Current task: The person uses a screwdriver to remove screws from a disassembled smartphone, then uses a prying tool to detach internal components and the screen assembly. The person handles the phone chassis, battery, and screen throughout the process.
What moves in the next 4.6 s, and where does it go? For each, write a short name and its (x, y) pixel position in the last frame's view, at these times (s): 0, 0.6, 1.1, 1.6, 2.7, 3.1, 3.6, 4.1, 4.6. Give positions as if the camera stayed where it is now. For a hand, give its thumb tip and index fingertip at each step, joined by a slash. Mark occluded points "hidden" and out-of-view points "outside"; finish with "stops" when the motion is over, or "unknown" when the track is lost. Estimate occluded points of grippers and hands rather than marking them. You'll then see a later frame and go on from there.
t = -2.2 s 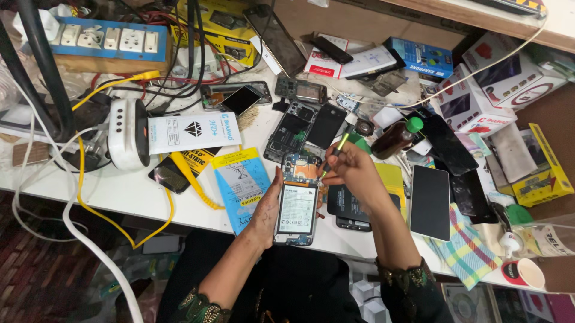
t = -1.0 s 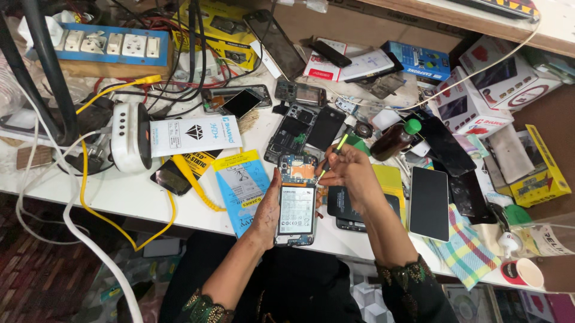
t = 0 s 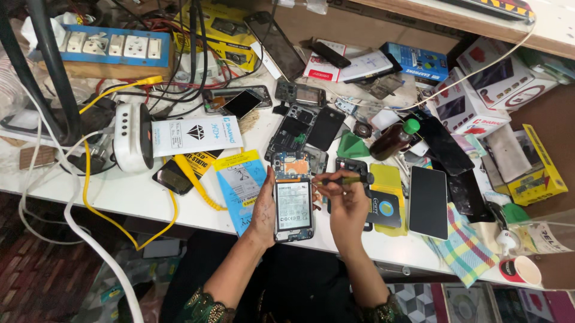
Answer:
opened smartphone chassis: (293, 196) (293, 199) (289, 197) (288, 196) (284, 195) (284, 195) (285, 196) (287, 196) (287, 185)
white-labelled phone battery: (293, 205) (293, 209) (289, 205) (289, 205) (261, 203) (259, 202) (262, 201) (267, 202) hidden
green and black screwdriver: (345, 180) (341, 180) (345, 178) (341, 189) (329, 213) (391, 198) (376, 160) (369, 160) (380, 171)
left hand: (268, 167)/(308, 177) (269, 166)/(312, 174) (258, 168)/(304, 178) (288, 185)/(303, 186) (239, 171)/(288, 167) (239, 169)/(294, 169) (243, 168)/(294, 169) (251, 171)/(300, 174) (258, 173)/(288, 176)
right hand: (329, 183)/(332, 178) (340, 177)/(338, 177) (331, 180)/(333, 174) (323, 186)/(323, 181) (312, 209)/(314, 200) (378, 181)/(383, 181) (382, 170)/(381, 162) (371, 162)/(373, 159) (259, 196)/(275, 180)

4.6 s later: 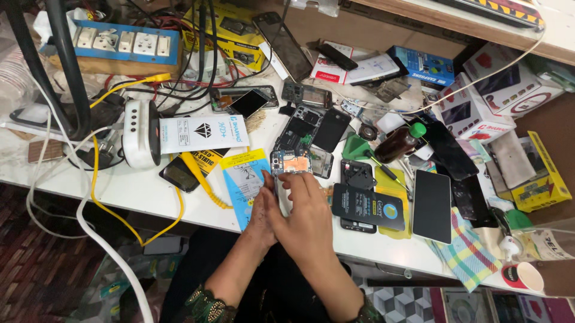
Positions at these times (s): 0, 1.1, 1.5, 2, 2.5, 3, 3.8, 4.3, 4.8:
opened smartphone chassis: (291, 184) (288, 181) (290, 189) (290, 193) (286, 192) (285, 191) (287, 174) (286, 163) (284, 158)
white-labelled phone battery: hidden (280, 210) (292, 209) (366, 216) (329, 149) (301, 154) (303, 150) hidden hidden
blue and yellow packet: (246, 187) (246, 187) (246, 187) (246, 187) (246, 187) (246, 187) (246, 187) (239, 174) (230, 164)
left hand: (263, 171)/(292, 174) (261, 176)/(295, 173) (259, 171)/(304, 175) (252, 170)/(299, 168) (250, 171)/(293, 166) (251, 170)/(291, 165) (250, 159)/(291, 151) (249, 146)/(289, 136) (246, 141)/(287, 131)
right hand: (265, 193)/(282, 179) (282, 179)/(291, 180) (297, 191)/(304, 192) (392, 209)/(393, 210) (338, 127)/(336, 129) (314, 132)/(316, 125) (351, 213)/(352, 214) (281, 227)/(284, 213) (272, 223)/(277, 211)

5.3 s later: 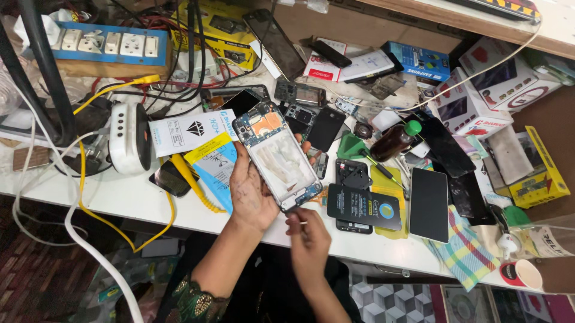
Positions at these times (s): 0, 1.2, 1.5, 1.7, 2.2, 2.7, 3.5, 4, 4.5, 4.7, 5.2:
opened smartphone chassis: (278, 156) (281, 164) (279, 156) (288, 156) (297, 157) (298, 158) (299, 160) (297, 177) stops
left hand: (233, 143)/(283, 131) (239, 180)/(317, 156) (240, 166)/(311, 152) (247, 161)/(315, 152) (260, 151)/(316, 153) (266, 148)/(316, 158) (265, 151)/(308, 155) (266, 156)/(308, 161) (267, 163)/(302, 161) stops
right hand: (291, 216)/(292, 210) (306, 239)/(316, 217) (315, 232)/(330, 214) (318, 229)/(328, 215) (307, 227)/(312, 210) (303, 227)/(309, 209) (301, 227)/(308, 208) (310, 226)/(311, 206) (311, 228)/(314, 210) stops

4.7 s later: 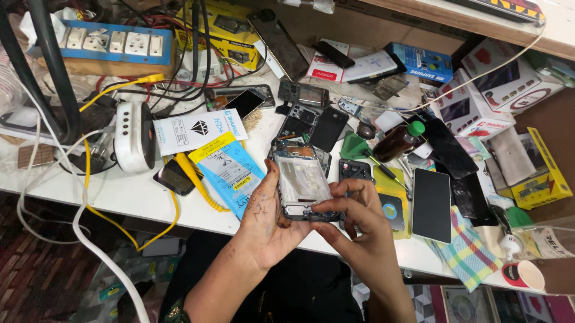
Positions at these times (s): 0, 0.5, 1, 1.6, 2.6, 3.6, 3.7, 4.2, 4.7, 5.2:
opened smartphone chassis: (303, 179) (303, 179) (290, 171) (259, 157) (290, 169) stops
left hand: (271, 163)/(305, 162) (270, 163)/(304, 161) (256, 156)/(298, 155) (229, 154)/(269, 145) (265, 158)/(302, 163) stops
right hand: (314, 228)/(318, 210) (314, 229)/(318, 210) (344, 219)/(349, 193) (417, 194)/(419, 188) (376, 196)/(377, 190) (371, 200)/(372, 194) (370, 200)/(371, 194) (371, 202)/(372, 194) (372, 199)/(373, 194) (376, 200)/(377, 194)

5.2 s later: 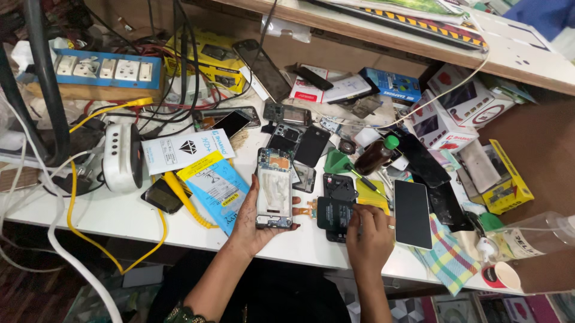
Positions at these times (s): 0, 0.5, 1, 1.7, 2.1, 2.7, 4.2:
opened smartphone chassis: (274, 188) (275, 189) (275, 190) (274, 184) (274, 185) (278, 181) (283, 179)
green and black screwdriver: (367, 182) (367, 182) (361, 179) (364, 216) (342, 230) (344, 231) (350, 286)
left hand: (252, 177)/(288, 183) (253, 177)/(289, 184) (252, 179)/(288, 184) (248, 178)/(287, 181) (245, 180)/(284, 179) (244, 178)/(292, 173) (238, 177)/(306, 174)
right hand: (356, 215)/(356, 209) (379, 195)/(381, 192) (371, 189)/(373, 183) (352, 216)/(352, 207) (329, 228)/(334, 221) (338, 231)/(341, 221) (353, 284)/(365, 272)

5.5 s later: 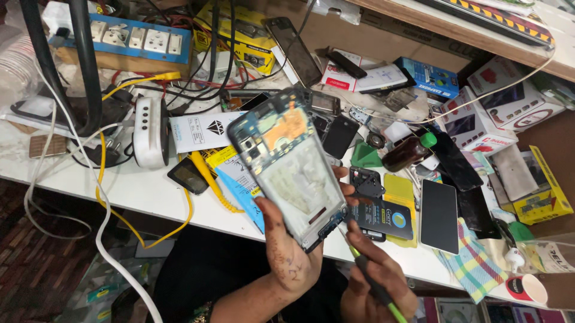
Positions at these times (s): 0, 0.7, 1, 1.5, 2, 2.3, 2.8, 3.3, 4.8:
opened smartphone chassis: (292, 168) (277, 183) (272, 186) (268, 191) (267, 191) (267, 193) (264, 193) (261, 199) (261, 192)
green and black screwdriver: (372, 281) (359, 281) (352, 280) (351, 278) (355, 277) (353, 273) (340, 271) (337, 271) (335, 270)
left hand: (251, 198)/(318, 159) (241, 232)/(304, 169) (242, 239)/(296, 172) (243, 241)/(295, 177) (247, 241)/(305, 178) (251, 249)/(302, 180) (250, 242)/(298, 179) (254, 252)/(297, 184) (251, 239)/(293, 187)
right hand: (357, 269)/(371, 265) (346, 262)/(357, 260) (337, 260)/(355, 261) (336, 259)/(349, 259) (342, 257)/(353, 254) (338, 254)/(347, 252) (320, 249)/(336, 249) (316, 248)/(333, 247) (327, 256)/(332, 236)

